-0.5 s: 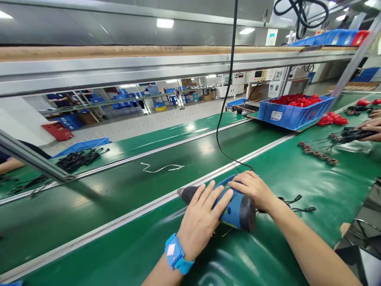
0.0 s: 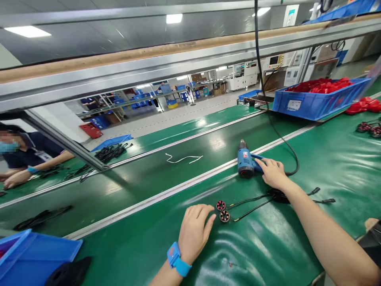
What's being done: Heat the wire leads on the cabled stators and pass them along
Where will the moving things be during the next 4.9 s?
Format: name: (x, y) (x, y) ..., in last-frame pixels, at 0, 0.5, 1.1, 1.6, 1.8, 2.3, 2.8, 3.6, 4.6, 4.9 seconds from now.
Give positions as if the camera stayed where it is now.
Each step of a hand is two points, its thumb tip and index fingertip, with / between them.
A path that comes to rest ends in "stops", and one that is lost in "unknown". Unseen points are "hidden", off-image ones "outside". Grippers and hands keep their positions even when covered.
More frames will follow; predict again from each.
copper-toned stator with black cable: (224, 216) (224, 224) (219, 221) (219, 222) (219, 222) (220, 222) (220, 221) (222, 232) (222, 236) (222, 236)
left hand: (213, 215)/(215, 210) (225, 229)/(223, 225) (220, 229)/(211, 213) (221, 228)/(217, 215) (215, 214)/(213, 211) (216, 218)/(213, 208) (222, 230)/(215, 209) (226, 242)/(221, 214) (220, 214)/(219, 195) (222, 217)/(221, 198)
right hand: (266, 171)/(257, 158) (233, 238)/(226, 223) (226, 233)/(218, 218) (224, 228)/(217, 217) (224, 228)/(217, 218) (223, 227)/(218, 217) (227, 228)/(220, 213) (228, 216)/(225, 218) (224, 211)/(226, 208) (224, 203)/(225, 207)

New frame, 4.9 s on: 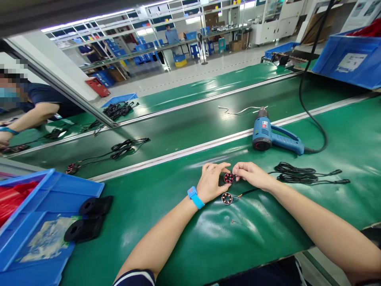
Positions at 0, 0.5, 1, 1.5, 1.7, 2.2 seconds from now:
pink stator with black cable: (229, 178) (228, 183) (226, 184) (222, 185) stops
left hand: (228, 183)/(230, 166) (230, 199)/(226, 195) (226, 198)/(226, 199) (227, 197)/(227, 199) (225, 198)/(226, 201) (225, 207)/(225, 201)
right hand: (233, 171)/(233, 175) (245, 158)/(242, 158) (250, 154)/(248, 155) (256, 148)/(255, 149) (272, 144)/(269, 137) (272, 147)/(271, 137)

